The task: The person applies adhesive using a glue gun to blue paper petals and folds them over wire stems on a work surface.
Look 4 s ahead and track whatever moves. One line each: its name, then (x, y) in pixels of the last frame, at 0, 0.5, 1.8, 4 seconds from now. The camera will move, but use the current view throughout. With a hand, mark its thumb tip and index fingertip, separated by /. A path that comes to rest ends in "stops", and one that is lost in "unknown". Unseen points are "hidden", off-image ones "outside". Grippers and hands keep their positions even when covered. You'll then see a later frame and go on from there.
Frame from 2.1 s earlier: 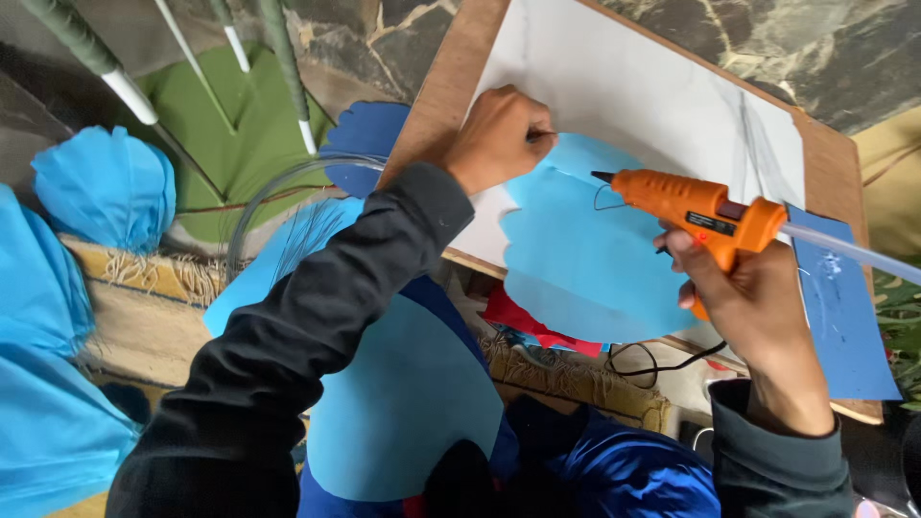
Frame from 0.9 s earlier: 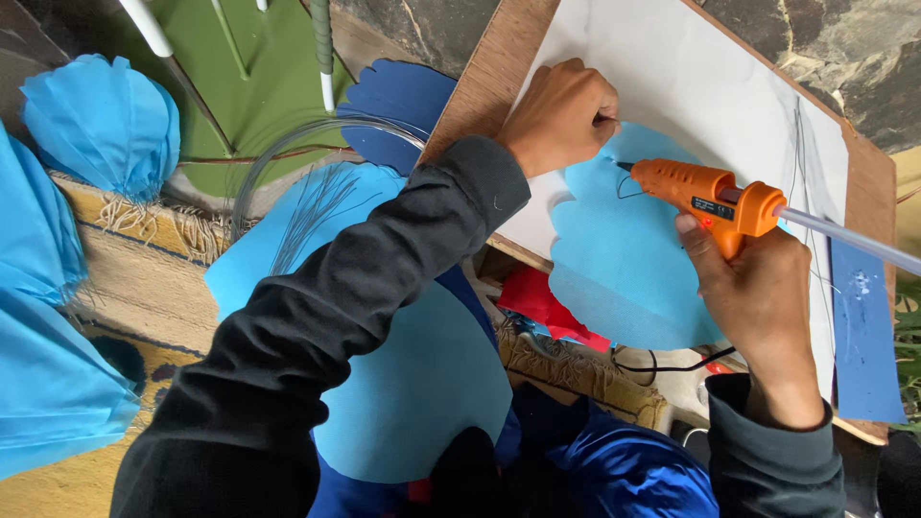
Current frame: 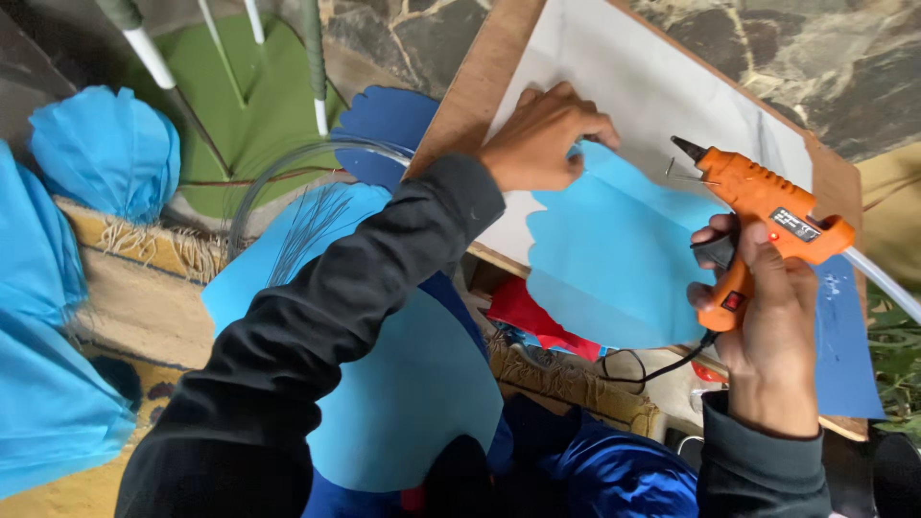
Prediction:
large orange hot glue gun: (766, 204) outside (916, 492) outside
folded light blue scalloped paper petal: (619, 252) (664, 275) (697, 272) (687, 269)
left hand: (588, 153)/(619, 143) (590, 201)/(576, 188) (606, 225)/(603, 189) (606, 202)/(612, 185)
right hand: (754, 228)/(730, 220) outside (898, 478)/(898, 420) outside/(911, 490)

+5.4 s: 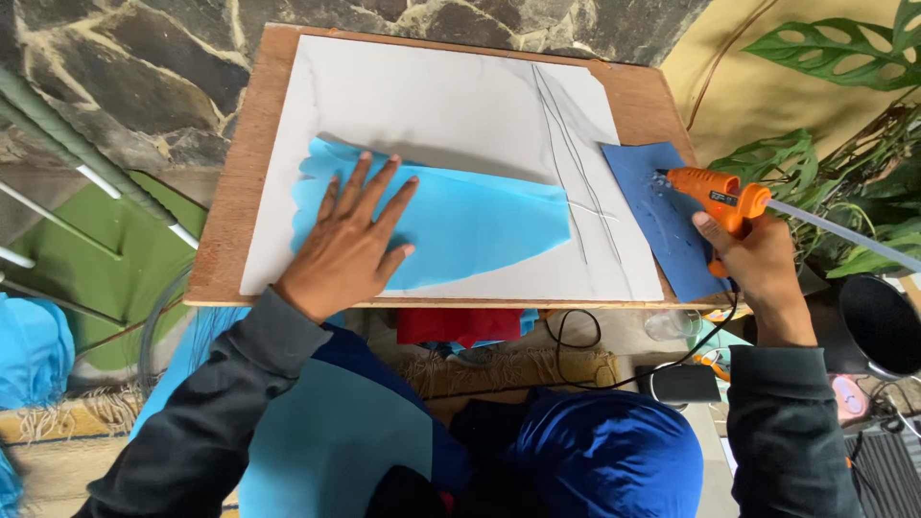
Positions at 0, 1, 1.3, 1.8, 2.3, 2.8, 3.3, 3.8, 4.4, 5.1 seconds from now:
folded light blue scalloped paper petal: (432, 223) (402, 218) (392, 221) (381, 215) (344, 215) (344, 215) (344, 215) (346, 205) (360, 221) (368, 221)
thin metal wire stem: hidden hidden (566, 159) (577, 183) (596, 356) (486, 287) (405, 188) (545, 243) (423, 239) (424, 249)
left hand: (413, 246)/(417, 185) (370, 239)/(365, 179) (364, 250)/(357, 183) (354, 242)/(341, 179) (438, 299)/(455, 277) (477, 315)/(491, 300) (473, 321)/(472, 324) (411, 293)/(390, 245) (370, 298)/(370, 265) (392, 290)/(383, 238)
right hand: (700, 216)/(716, 233) (730, 272)/(735, 263) (575, 290)/(598, 267) (645, 293)/(648, 274) (589, 333)/(577, 330) (514, 352)/(509, 349) (531, 368)/(528, 362) (600, 286)/(592, 282) (539, 288)/(517, 275) (554, 303)/(519, 285)

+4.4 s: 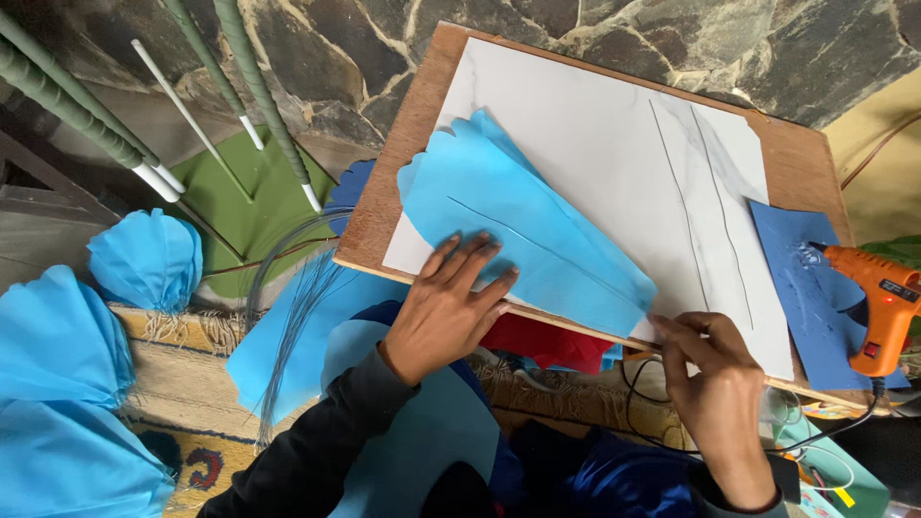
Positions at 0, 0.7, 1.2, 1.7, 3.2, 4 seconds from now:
left hand: (506, 302)/(514, 271) (525, 299)/(527, 247) (528, 308)/(529, 248) (528, 309)/(529, 248) (526, 308)/(524, 248) (525, 309)/(521, 245)
right hand: (671, 335)/(653, 316) (685, 355)/(653, 328) (666, 354)/(647, 332) (678, 365)/(646, 328) (715, 358)/(703, 355) (699, 356)/(688, 346)

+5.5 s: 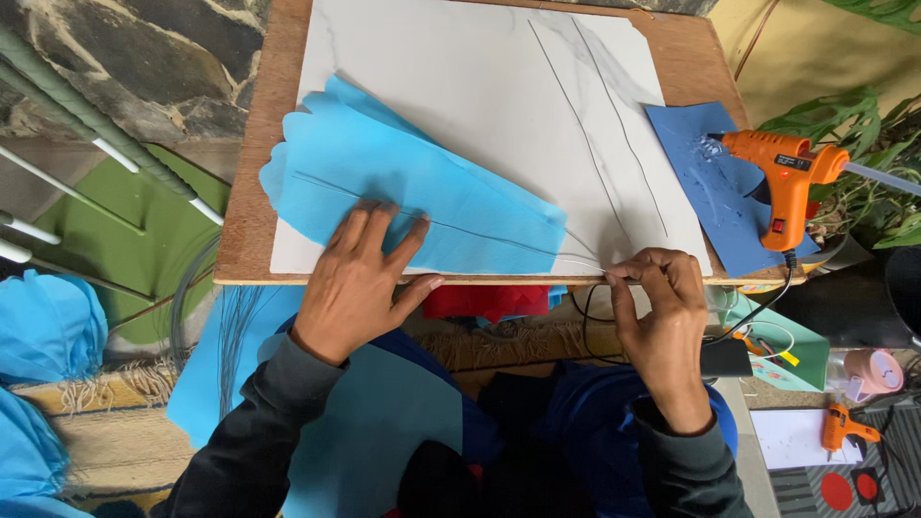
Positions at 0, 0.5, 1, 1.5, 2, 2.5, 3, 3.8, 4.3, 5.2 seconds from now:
large orange hot glue gun: (784, 160) (784, 160) (784, 160) (784, 160) (780, 161) (820, 161) (630, 217) (540, 214) (544, 214) (579, 223)
folded light blue scalloped paper petal: (410, 187) (406, 187) (403, 188) (407, 186) (404, 184) (399, 188) (382, 191) (366, 192) stops
thin metal wire stem: (458, 230) (452, 229) (447, 229) (453, 231) (452, 228) (449, 230) (435, 232) (423, 230) stops
left hand: (433, 280)/(422, 228) (435, 280)/(424, 229) (448, 292)/(437, 231) (461, 304)/(447, 230) (460, 302)/(446, 227) (452, 297)/(441, 229) (447, 304)/(431, 230) (439, 294)/(417, 232) stops
right hand: (611, 273)/(615, 273) (580, 276)/(566, 266) (570, 280)/(543, 266) (665, 276)/(658, 271) (768, 190)/(781, 186) (784, 185)/(789, 189) (616, 258)/(609, 247) (533, 245)/(572, 274) (537, 246)/(587, 269) (571, 256)/(604, 264)

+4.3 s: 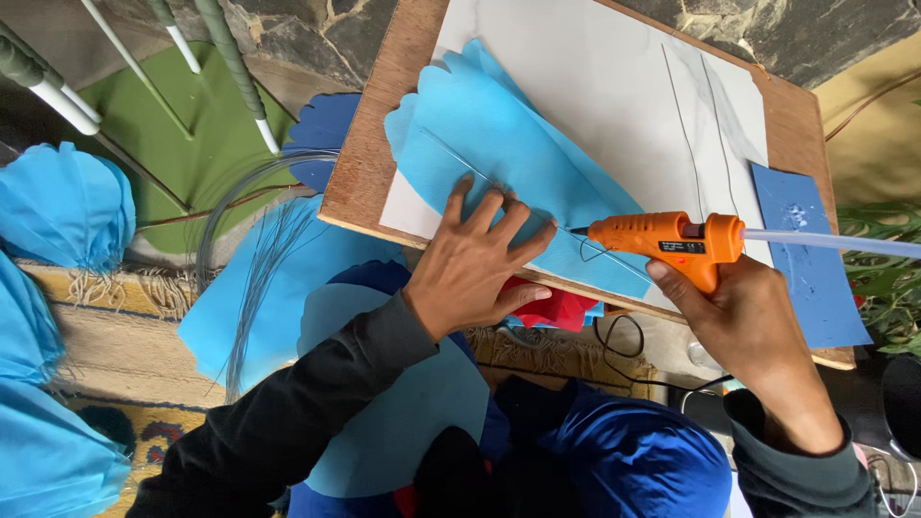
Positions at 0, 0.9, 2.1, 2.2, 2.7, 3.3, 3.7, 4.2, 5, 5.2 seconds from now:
large orange hot glue gun: (672, 240) (702, 259) (746, 288) (750, 290) (758, 298) (765, 302) (805, 302) outside (880, 269) (884, 270)
folded light blue scalloped paper petal: (509, 170) (509, 169) (521, 170) (523, 171) (522, 173) (522, 174) (522, 172) (530, 177) (550, 171) (548, 174)
thin metal wire stem: (557, 224) (557, 224) (559, 225) (561, 226) (559, 224) (559, 224) (560, 225) (566, 226) (581, 226) (580, 229)
left hand: (553, 289)/(549, 223) (553, 290)/(549, 224) (553, 287)/(553, 222) (554, 286)/(554, 222) (554, 286)/(555, 222) (554, 286)/(554, 223) (553, 287)/(554, 223) (555, 281)/(560, 224) (556, 275)/(573, 223) (553, 273)/(571, 224)
right hand: (660, 269)/(706, 306) (691, 288)/(719, 305) (735, 319)/(792, 362) (737, 322)/(794, 366) (746, 330)/(803, 372) (750, 332)/(788, 370) (777, 317)/(764, 333) (898, 307)/(874, 267) (836, 287)/(855, 322) (842, 294)/(859, 300)

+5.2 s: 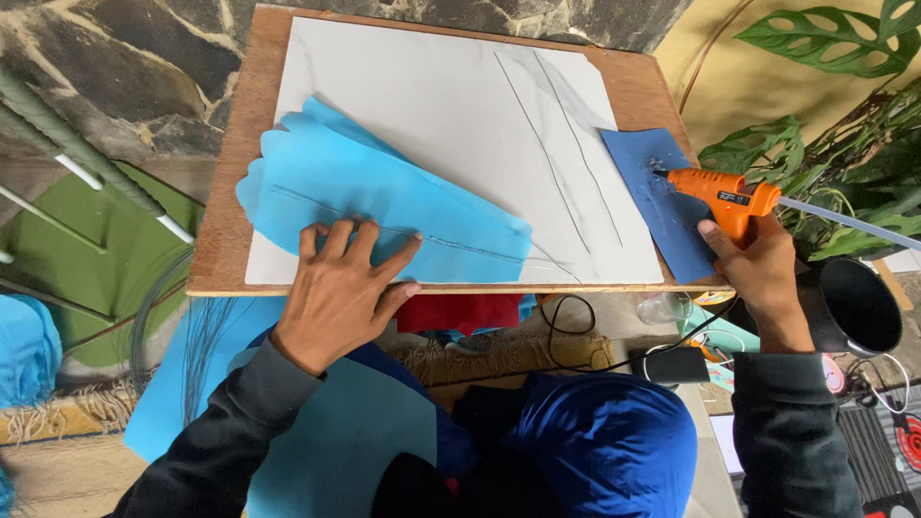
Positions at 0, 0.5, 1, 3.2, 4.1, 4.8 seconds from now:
folded light blue scalloped paper petal: (377, 199) (379, 197) (370, 206) (361, 188) (360, 186) (349, 183)
left hand: (412, 284)/(415, 236) (414, 282)/(416, 237) (408, 281)/(408, 237) (418, 201)/(413, 235) (426, 222)/(408, 237) (430, 211)/(425, 207)
right hand: (705, 225)/(724, 226) (714, 217)/(737, 247) (620, 291)/(632, 282) (704, 287)/(739, 214) (500, 259)/(473, 258) (493, 260)/(469, 248)

